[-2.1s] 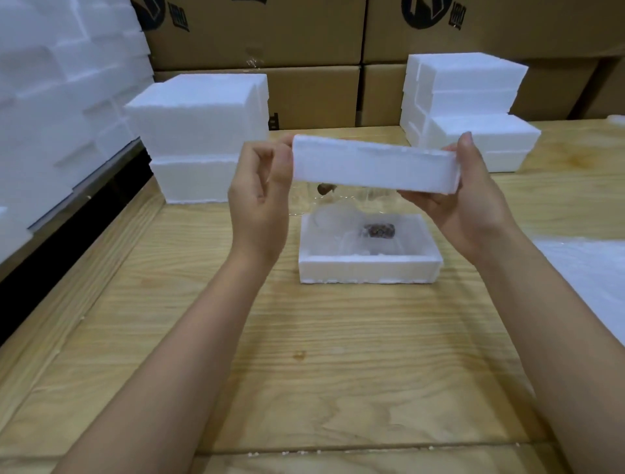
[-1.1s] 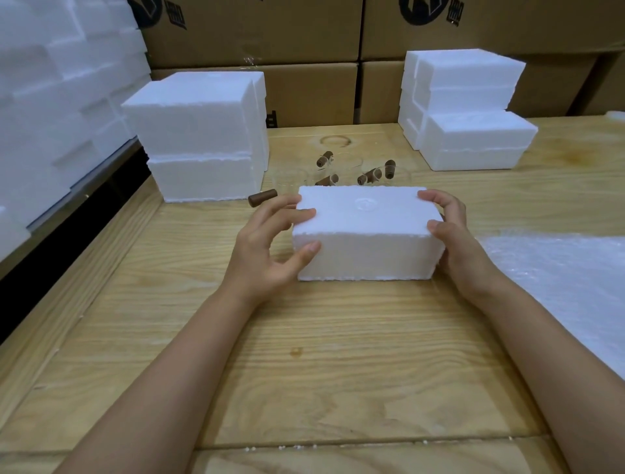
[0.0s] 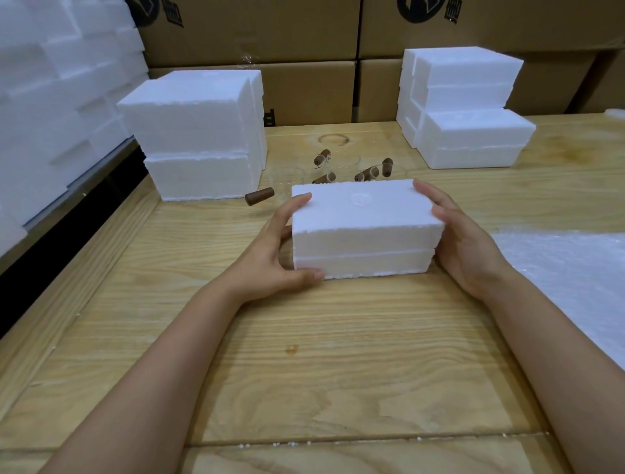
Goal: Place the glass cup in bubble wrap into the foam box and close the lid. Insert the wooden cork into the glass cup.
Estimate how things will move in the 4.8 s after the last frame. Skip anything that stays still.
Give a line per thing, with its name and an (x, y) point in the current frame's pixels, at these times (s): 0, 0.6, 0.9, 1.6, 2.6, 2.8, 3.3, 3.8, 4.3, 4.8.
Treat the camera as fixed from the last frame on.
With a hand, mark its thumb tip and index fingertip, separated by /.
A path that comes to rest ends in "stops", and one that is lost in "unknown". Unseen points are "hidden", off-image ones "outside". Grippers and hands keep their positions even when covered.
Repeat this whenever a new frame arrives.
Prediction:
white foam box lid: (365, 214) (361, 212) (361, 208) (360, 206) (171, 230) (140, 222) (188, 187) stops
white foam box base: (365, 263) (363, 258) (363, 252) (362, 246) (181, 282) (164, 269) (194, 229) (201, 223) (196, 222) (196, 222)
left hand: (327, 275)/(313, 194) (317, 264)/(308, 197) (315, 257)/(305, 187) (297, 205)/(303, 177) (83, 233)/(111, 234) (47, 229)/(62, 232) (124, 184)/(133, 193) (125, 180)/(126, 184) (304, 210)/(302, 181) (276, 205)/(280, 188)
right hand: (433, 206)/(411, 180) (433, 191)/(407, 175) (434, 177)/(405, 172) (429, 166)/(404, 175) (220, 231)/(244, 199) (199, 215)/(218, 192) (237, 183)/(247, 176) (242, 174)/(243, 179) (390, 194)/(376, 201) (375, 200)/(364, 211)

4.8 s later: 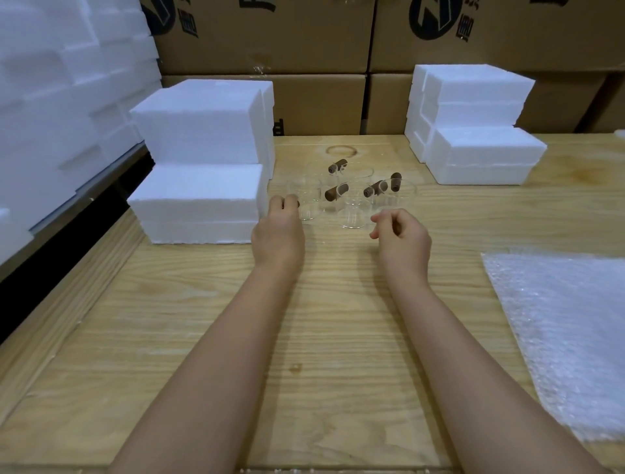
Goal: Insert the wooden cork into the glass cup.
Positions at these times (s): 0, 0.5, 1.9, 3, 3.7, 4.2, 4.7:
glass cup with wooden handle: (303, 200) (326, 230) (328, 233) (322, 235) (331, 244) (325, 230) (323, 222)
left hand: (283, 216)/(288, 199) (351, 255)/(338, 242) (351, 256)/(332, 207) (340, 253)/(326, 207) (348, 255)/(344, 209) (341, 253)/(326, 206) (354, 256)/(306, 176)
right hand: (384, 215)/(372, 226) (347, 214)/(345, 204) (349, 203)/(353, 222) (329, 252)/(342, 226) (332, 208)/(357, 232) (360, 215)/(358, 211) (367, 202)/(368, 202)

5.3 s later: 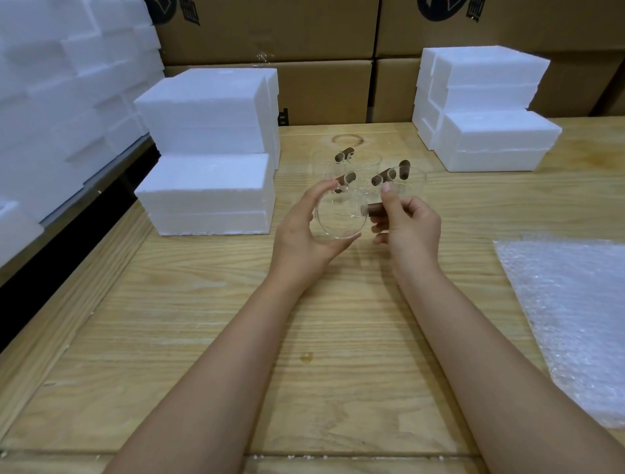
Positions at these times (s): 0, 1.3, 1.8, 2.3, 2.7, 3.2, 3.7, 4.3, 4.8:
left hand: (359, 233)/(337, 181) (349, 233)/(326, 189) (351, 235)/(335, 188) (346, 239)/(336, 188) (364, 236)/(337, 189) (366, 237)/(336, 192) (369, 232)/(343, 175) (341, 201)/(338, 198) (345, 198)/(336, 189)
right hand: (384, 182)/(379, 205) (339, 221)/(345, 198) (346, 193)/(355, 207) (315, 224)/(357, 197) (344, 200)/(351, 206) (385, 193)/(361, 207) (391, 184)/(382, 197) (385, 187)/(375, 194) (384, 186)/(376, 193)

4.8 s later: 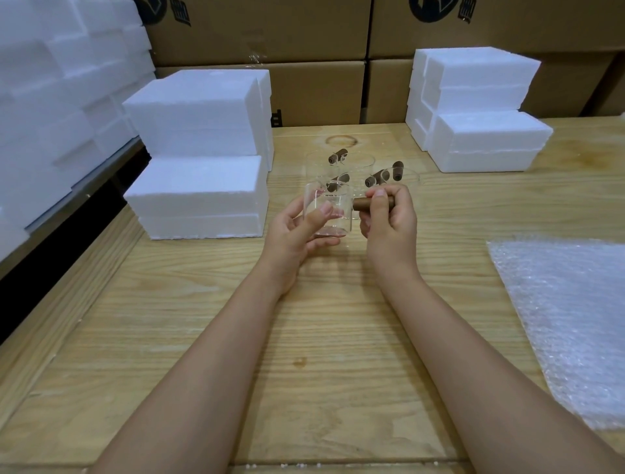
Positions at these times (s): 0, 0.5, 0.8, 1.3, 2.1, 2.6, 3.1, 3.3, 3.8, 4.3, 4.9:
glass cup with wooden handle: (329, 209) (341, 207) (333, 198) (346, 188) (347, 195) (347, 186) (346, 194) (351, 197) (339, 199) (334, 202) (320, 209)
left hand: (338, 201)/(329, 191) (332, 210)/(329, 186) (333, 203)/(318, 180) (338, 200)/(324, 178) (345, 214)/(326, 175) (324, 198)/(336, 195) (334, 210)/(328, 200) (339, 216)/(330, 200) (340, 212)/(342, 203) (340, 214)/(322, 199) (337, 210)/(310, 193)
right hand: (377, 188)/(369, 195) (382, 199)/(377, 198) (366, 185)/(395, 184) (359, 186)/(359, 186) (341, 190)/(371, 169) (369, 184)/(362, 188) (351, 186)/(368, 175) (351, 191)/(369, 181) (361, 185)/(338, 180) (354, 190)/(347, 172) (349, 200)/(359, 203)

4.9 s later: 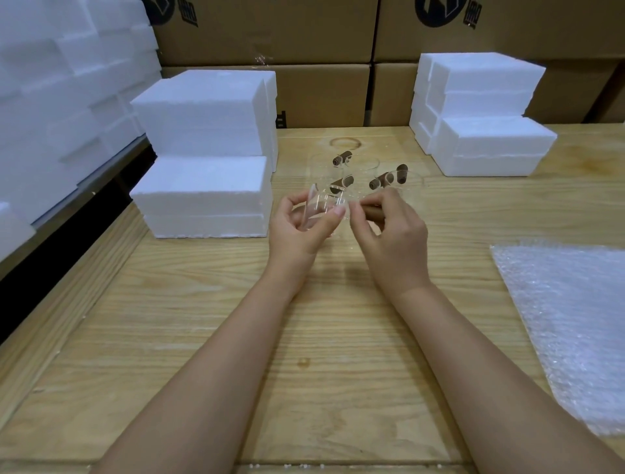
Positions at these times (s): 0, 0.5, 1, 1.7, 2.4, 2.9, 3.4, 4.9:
glass cup with wooden handle: (325, 210) (338, 212) (340, 211) (334, 216) (330, 206) (321, 211) (331, 207) (338, 206)
left hand: (342, 212)/(316, 194) (363, 227)/(321, 186) (356, 216)/(323, 194) (332, 199)/(341, 203) (347, 229)/(320, 185) (331, 217)/(321, 193) (351, 219)/(313, 179) (358, 230)/(324, 179)
right hand: (355, 202)/(364, 205) (392, 200)/(388, 220) (388, 185)/(379, 207) (343, 199)/(344, 195) (377, 196)/(357, 199) (359, 195)/(338, 180) (381, 203)/(368, 202) (384, 210)/(376, 203)

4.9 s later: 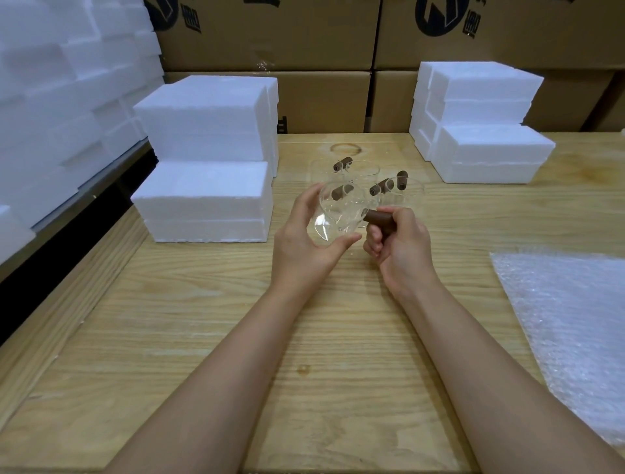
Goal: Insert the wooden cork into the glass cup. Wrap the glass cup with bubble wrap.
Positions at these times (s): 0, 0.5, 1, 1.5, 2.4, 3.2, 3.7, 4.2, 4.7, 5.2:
glass cup with wooden handle: (339, 212) (329, 219) (341, 211) (347, 224) (345, 236) (341, 227) stops
bubble wrap sheet: (570, 334) (570, 334) (570, 334) (570, 334) (570, 334) (529, 273) (422, 283) (412, 255) (420, 255) (436, 245)
left hand: (359, 236)/(325, 186) (352, 237)/(309, 205) (369, 240)/(324, 183) (369, 242)/(331, 200) (361, 259)/(327, 197) (378, 231)/(378, 233) (385, 236)/(394, 251) (401, 253)/(380, 249) (394, 247)/(393, 248) (397, 273)/(389, 261)
right hand: (385, 217)/(376, 209) (380, 207)/(368, 206) (391, 201)/(376, 202) (394, 207)/(382, 210) (465, 226)/(475, 237) (487, 189)/(487, 197) (385, 253)/(384, 234) (412, 239)/(422, 232) (430, 248)/(428, 248) (471, 195)/(474, 199)

